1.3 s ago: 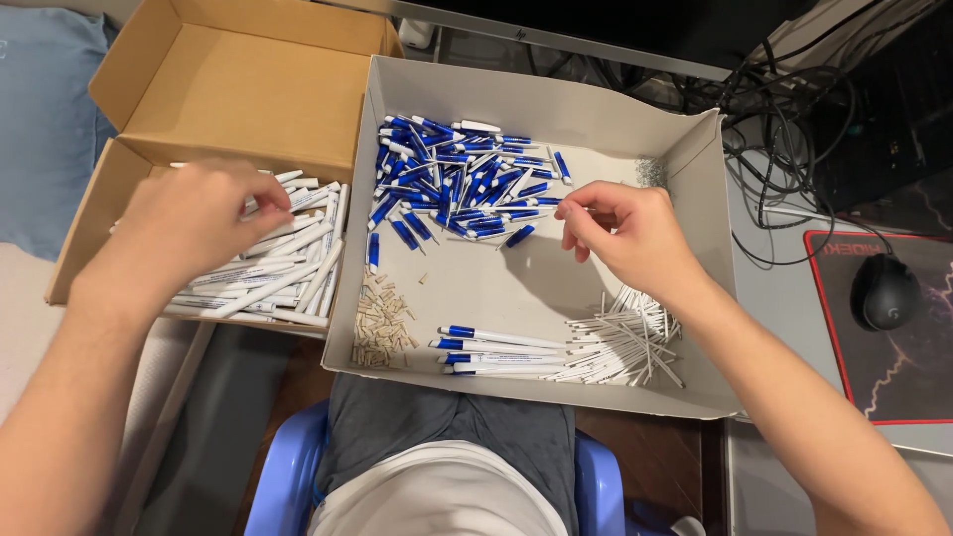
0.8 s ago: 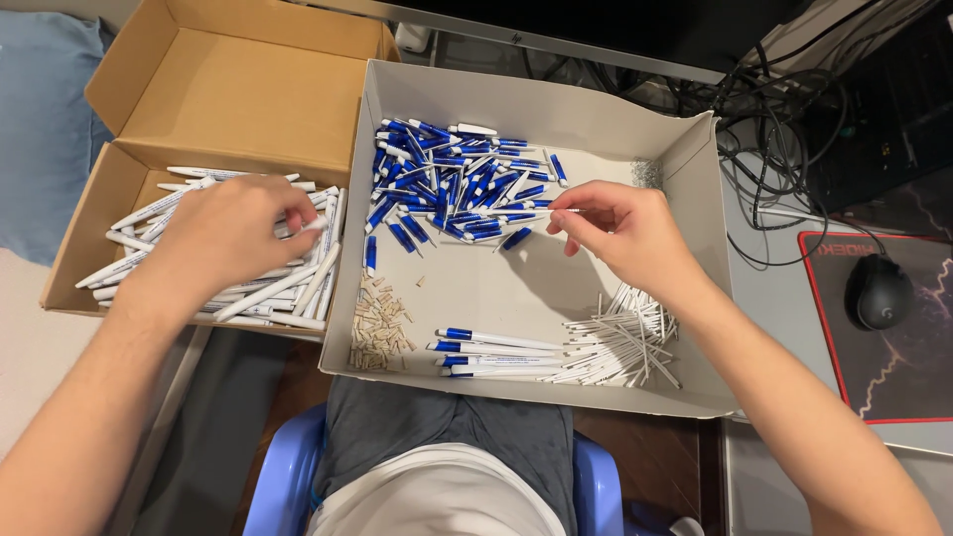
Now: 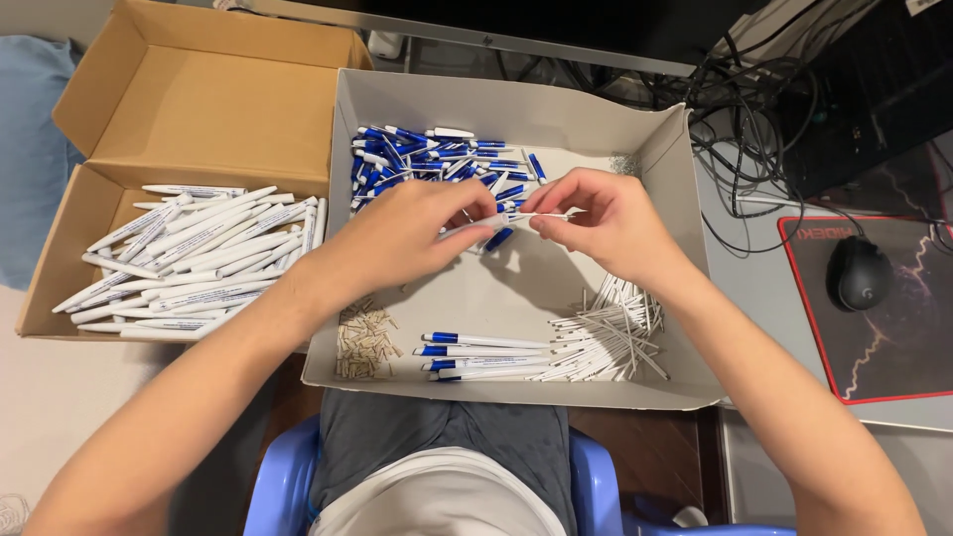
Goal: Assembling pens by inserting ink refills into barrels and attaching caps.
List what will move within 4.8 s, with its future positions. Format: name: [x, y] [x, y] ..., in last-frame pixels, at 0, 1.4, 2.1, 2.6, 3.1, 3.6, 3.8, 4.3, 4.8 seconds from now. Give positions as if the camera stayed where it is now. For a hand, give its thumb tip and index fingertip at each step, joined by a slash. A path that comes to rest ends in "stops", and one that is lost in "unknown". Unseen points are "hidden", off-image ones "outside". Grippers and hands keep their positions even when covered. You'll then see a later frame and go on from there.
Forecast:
white pen barrel: [474, 225] [475, 237] [451, 169] [440, 182] [446, 185] [443, 183] [444, 184] [414, 169] [422, 174]
blue pen cap with white clip: [499, 238] [499, 238] [499, 238] [500, 231] [501, 223] [502, 215] [479, 194] [452, 158] [461, 172]
thin white ink refill: [536, 216] [516, 226] hidden hidden hidden hidden hidden hidden hidden
small beige clicker piece: [398, 288] [398, 288] [398, 288] [398, 288] [398, 288] hidden hidden hidden [468, 281]
left hand: [484, 234]/[491, 222] [483, 242]/[493, 231] [459, 202]/[481, 155] [450, 191]/[461, 177] [443, 207]/[460, 192] [472, 213]/[473, 177] [483, 224]/[478, 184] [458, 181]/[456, 161] [458, 192]/[459, 169]
right hand: [533, 225]/[540, 214] [533, 229]/[498, 220] [544, 206]/[530, 205] [500, 250]/[491, 240] [509, 242]/[502, 237] [515, 226]/[500, 212] [494, 202]/[485, 181] [426, 292]/[401, 276] [476, 278]/[473, 269]

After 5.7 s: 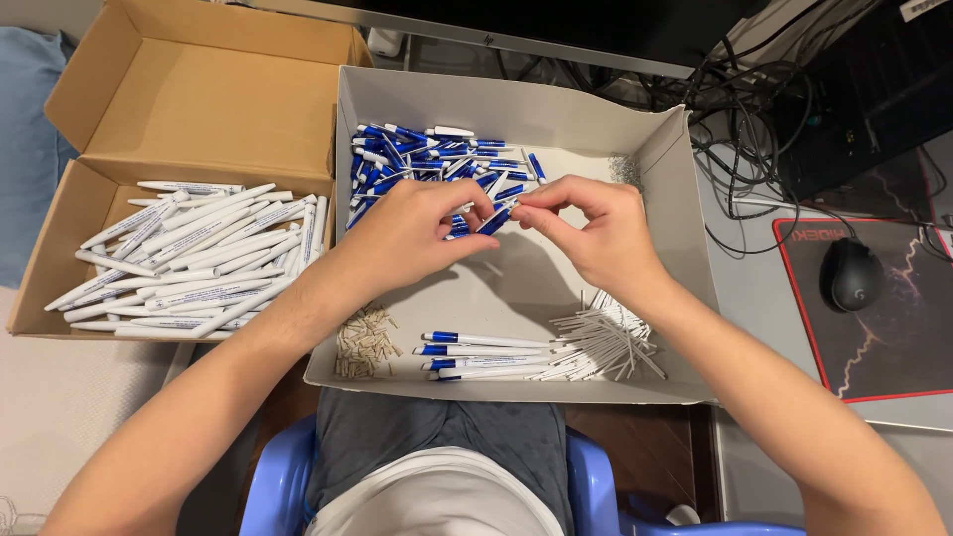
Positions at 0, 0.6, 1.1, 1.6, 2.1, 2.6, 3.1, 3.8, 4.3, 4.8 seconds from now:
blue pen cap with white clip: [494, 220] [490, 217] [488, 224] [497, 226] [496, 219] [499, 218] [534, 188] [534, 198] [532, 207] [531, 215]
left hand: [487, 243]/[486, 219] [482, 239]/[481, 226] [482, 246]/[481, 227] [489, 252]/[487, 235] [489, 245]/[493, 229] [493, 248]/[494, 229] [449, 223]/[499, 187] [483, 209]/[493, 195] [484, 218]/[491, 203] [486, 223]/[502, 206]
right hand: [521, 206]/[519, 200] [519, 216]/[507, 218] [518, 221]/[509, 218] [511, 224]/[511, 218] [510, 230]/[496, 205] [508, 227]/[503, 200] [528, 203]/[535, 179] [527, 204]/[527, 179] [520, 213]/[519, 190] [518, 222]/[512, 207]

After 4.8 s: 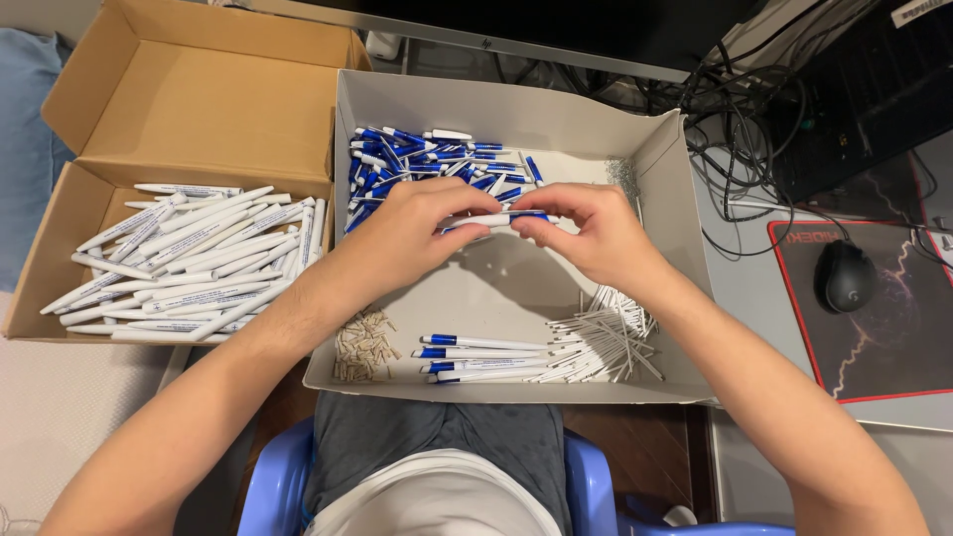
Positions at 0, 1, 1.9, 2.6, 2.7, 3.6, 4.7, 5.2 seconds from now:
right hand: [517, 224]/[511, 209] [527, 219]/[518, 212] [529, 214]/[520, 198] [534, 217]/[525, 195] [532, 217]/[521, 200] [535, 210]/[527, 232] [531, 224]/[521, 210] [526, 228]/[520, 206]

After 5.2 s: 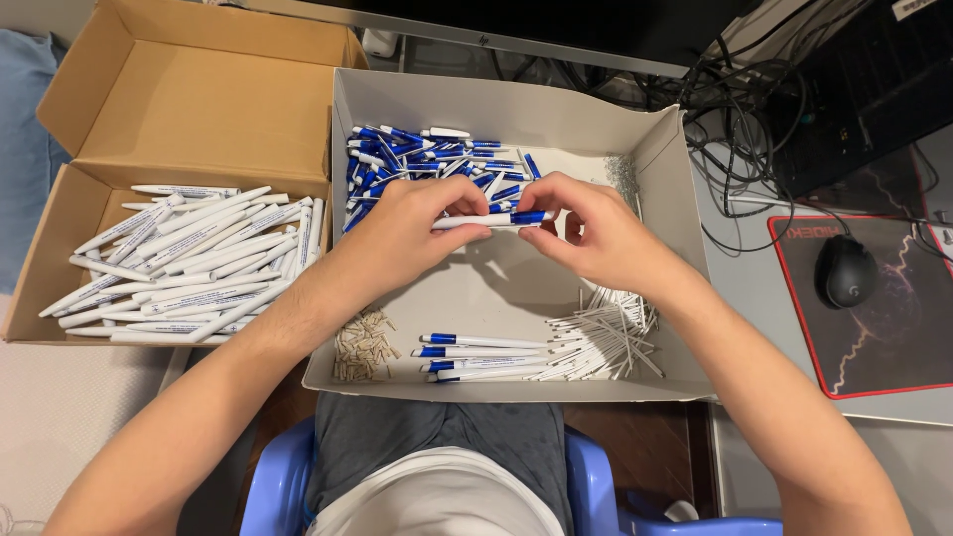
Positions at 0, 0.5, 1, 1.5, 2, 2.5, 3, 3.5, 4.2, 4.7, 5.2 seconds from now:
white pen barrel: [472, 222] [478, 230] [485, 243] [487, 260] [487, 260] [484, 261] [485, 262] [488, 260] [516, 262] [517, 283] [508, 310]
blue pen cap with white clip: [530, 217] [524, 229] [544, 245] [543, 260] [538, 262] [535, 263] [533, 267] [543, 261] [557, 223] [478, 229] [445, 317]
left hand: [484, 230]/[486, 211] [485, 238]/[489, 223] [489, 250]/[499, 240] [475, 260]/[491, 254] [474, 263]/[489, 259] [474, 262]/[488, 256] [476, 264]/[490, 257] [475, 261]/[491, 259] [494, 290]/[500, 281] [422, 241]/[423, 231] [401, 269]/[397, 272]
right hand: [526, 227]/[520, 205] [531, 228]/[521, 233] [548, 252]/[535, 234] [541, 261]/[525, 247] [544, 260]/[532, 261] [542, 261]/[532, 268] [541, 261]/[539, 275] [540, 268]/[534, 261] [543, 247]/[530, 227] [489, 258]/[466, 217] [459, 329]/[448, 313]

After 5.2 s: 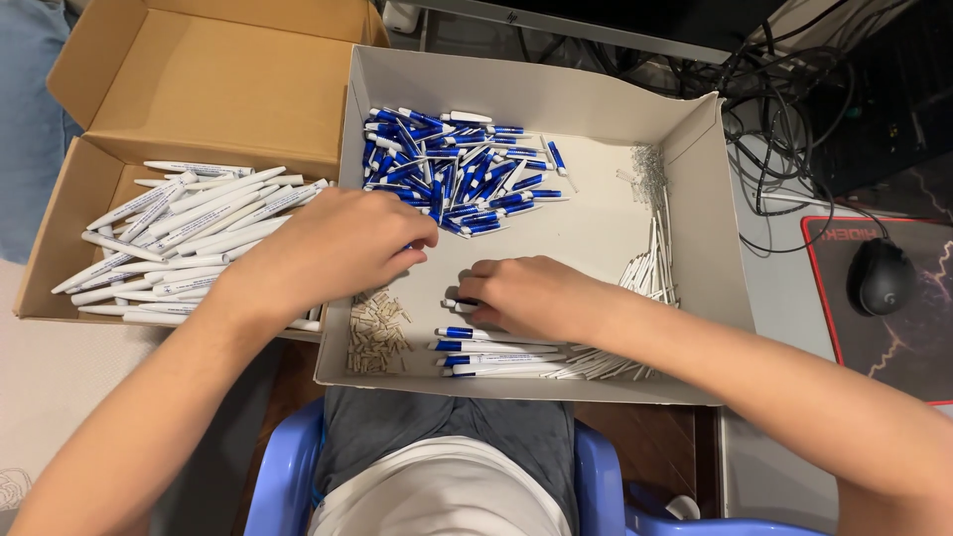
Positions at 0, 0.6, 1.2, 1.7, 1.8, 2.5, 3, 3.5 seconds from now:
white pen barrel: [529, 301] [517, 327] stops
thin white ink refill: hidden hidden [602, 293] [607, 169] [580, 174] [474, 198] [493, 214] [516, 204]
left hand: [419, 254]/[415, 257] [397, 214]/[410, 210] [336, 183]/[336, 178] [538, 230]/[544, 205] [552, 222]/[557, 212] [471, 216]/[485, 218] [479, 219]/[491, 223] [500, 209]/[503, 217]
right hand: [475, 317]/[464, 300] [598, 287]/[600, 289] [627, 305]/[637, 317] [605, 181]/[600, 175] [585, 179]/[579, 169] [589, 190]/[591, 186] [606, 189]/[603, 178] [610, 181]/[603, 192]

